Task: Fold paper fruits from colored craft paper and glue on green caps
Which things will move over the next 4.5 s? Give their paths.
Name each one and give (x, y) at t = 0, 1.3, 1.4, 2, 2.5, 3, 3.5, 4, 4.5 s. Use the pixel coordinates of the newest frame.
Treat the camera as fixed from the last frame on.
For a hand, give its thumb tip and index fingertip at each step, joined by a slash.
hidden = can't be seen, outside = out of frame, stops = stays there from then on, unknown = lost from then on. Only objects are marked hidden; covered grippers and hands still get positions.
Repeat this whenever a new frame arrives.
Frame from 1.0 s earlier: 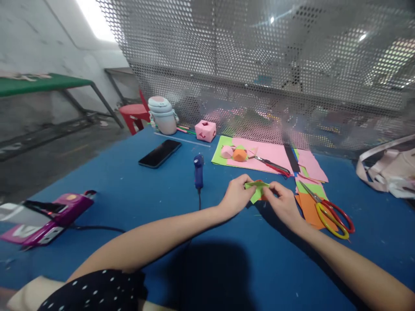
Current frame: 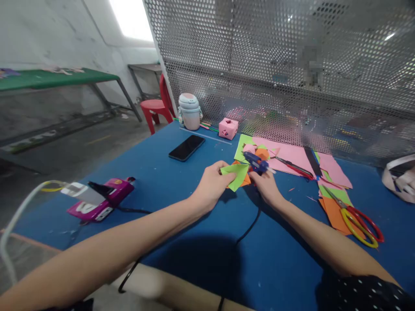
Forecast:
green and orange folded paper piece: (237, 175) (264, 187) (264, 187) (263, 187) (262, 186) (253, 175) (254, 178) stops
blue hot glue gun: (257, 163) (281, 177) (281, 177) (280, 178) (282, 177) (278, 181) (269, 188) (272, 187) (274, 186)
left hand: (238, 176)/(232, 176) (268, 186)/(267, 183) (268, 185)/(268, 182) (267, 182)/(266, 182) (266, 183)/(263, 181) (256, 174)/(254, 171) (257, 178)/(258, 175) stops
right hand: (250, 168)/(247, 168) (274, 181)/(274, 179) (273, 181)/(274, 179) (273, 181)/(273, 180) (274, 179)/(273, 180) (274, 185)/(274, 186) (267, 194)/(272, 196) (269, 193)/(274, 196) (269, 192)/(275, 196)

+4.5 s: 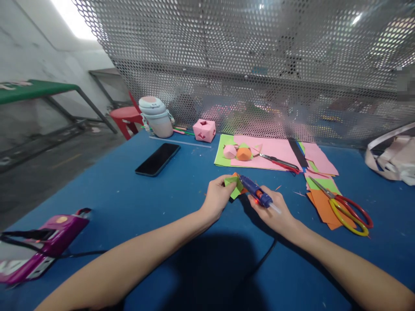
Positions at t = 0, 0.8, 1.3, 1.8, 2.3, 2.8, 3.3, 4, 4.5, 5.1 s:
green and orange folded paper piece: (235, 185) (234, 185) (234, 185) (237, 185) (257, 216) (259, 224) stops
blue hot glue gun: (255, 191) (256, 192) (257, 192) (263, 181) (265, 187) stops
left hand: (238, 182)/(239, 179) (238, 183)/(239, 179) (238, 184)/(238, 179) (241, 183)/(239, 178) (261, 211)/(259, 209) (264, 216)/(262, 214) (262, 211)/(263, 216) (262, 211)/(263, 217) (262, 213)/(261, 216) (254, 215)/(254, 218)
right hand: (251, 198)/(258, 202) (252, 198)/(258, 202) (252, 198)/(257, 202) (258, 185)/(259, 186) (285, 215)/(282, 208) (266, 216)/(265, 218) (268, 216)/(265, 212) (274, 216)/(261, 214) (267, 215)/(263, 212) (269, 211)/(260, 208)

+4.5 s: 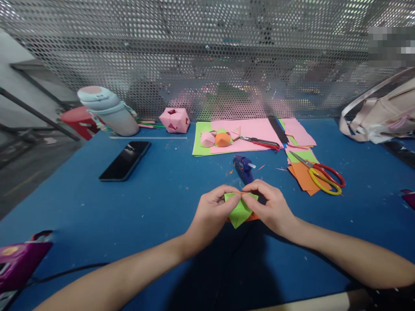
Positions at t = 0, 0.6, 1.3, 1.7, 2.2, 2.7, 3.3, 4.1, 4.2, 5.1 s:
green and orange folded paper piece: (240, 208) (240, 207) (239, 200) (240, 203) (238, 207) (240, 209) (228, 186) (223, 186) stops
blue hot glue gun: (244, 168) (244, 168) (244, 168) (244, 168) (244, 168) (244, 168) (244, 166) (244, 194) stops
left hand: (241, 196)/(241, 198) (235, 198)/(235, 201) (235, 196)/(231, 197) (246, 200)/(233, 192) (241, 200)/(235, 198) (245, 202)/(241, 203) (229, 187)/(226, 181) (229, 184)/(227, 178) (229, 183)/(227, 178) (230, 186)/(228, 182)
right hand: (246, 196)/(243, 194) (248, 192)/(240, 190) (248, 192)/(246, 193) (247, 193)/(246, 198) (244, 195)/(242, 199) (244, 196)/(241, 201) (242, 176)/(245, 171) (247, 204)/(247, 198) (248, 202)/(248, 198) (248, 205)/(249, 201)

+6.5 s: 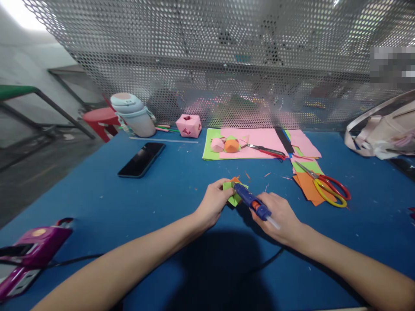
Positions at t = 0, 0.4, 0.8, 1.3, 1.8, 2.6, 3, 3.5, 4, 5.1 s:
green and orange folded paper piece: (233, 192) (234, 192) (232, 191) (233, 192) (234, 192) (231, 184) (238, 194) (252, 222) stops
blue hot glue gun: (252, 201) (254, 198) (253, 199) (256, 198) (255, 199) (262, 184) (266, 186) stops
left hand: (239, 190)/(237, 187) (238, 191)/(238, 188) (237, 189)/(237, 186) (238, 191)/(238, 187) (238, 192)/(238, 188) (233, 185)/(229, 179) (242, 192)/(234, 188) (258, 210)/(253, 210) (252, 206)/(252, 213) (255, 205)/(252, 211)
right hand: (254, 210)/(255, 208) (255, 207)/(257, 205) (256, 209)/(258, 207) (256, 206)/(258, 205) (256, 209)/(257, 206) (261, 190)/(261, 187) (274, 187)/(277, 175) (259, 209)/(258, 214) (261, 210)/(258, 207) (266, 211)/(254, 213)

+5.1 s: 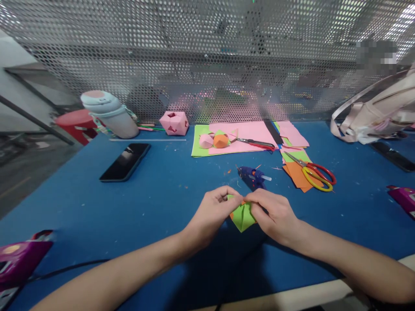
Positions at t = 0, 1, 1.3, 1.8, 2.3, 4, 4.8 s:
green and orange folded paper piece: (243, 213) (245, 209) (244, 201) (240, 196) (240, 205) hidden (228, 187)
left hand: (244, 197)/(242, 203) (239, 199)/(240, 203) (240, 193)/(237, 197) (237, 191)/(234, 194) (243, 196)/(242, 198) unknown
right hand: (255, 202)/(243, 204) (251, 196)/(247, 198) (248, 201)/(246, 197) (247, 201)/(246, 197) (246, 199)/(249, 203) (288, 175)/(280, 168) (253, 194)/(251, 191)

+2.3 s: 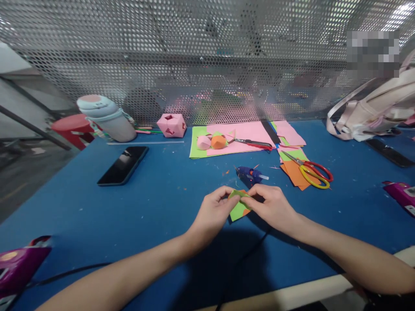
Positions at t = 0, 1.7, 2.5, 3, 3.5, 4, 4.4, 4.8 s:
green and orange folded paper piece: (239, 205) hidden (227, 188) stops
blue hot glue gun: (248, 176) (248, 176) (250, 184) (247, 190) (247, 190) (246, 191) (248, 189) (249, 189)
right hand: (244, 199)/(247, 203) (284, 173)/(276, 167) (251, 193)/(249, 190) (249, 199)/(250, 196) (248, 198)/(251, 198) (248, 200)/(251, 199) (249, 197)/(254, 200) (250, 197)/(254, 199)

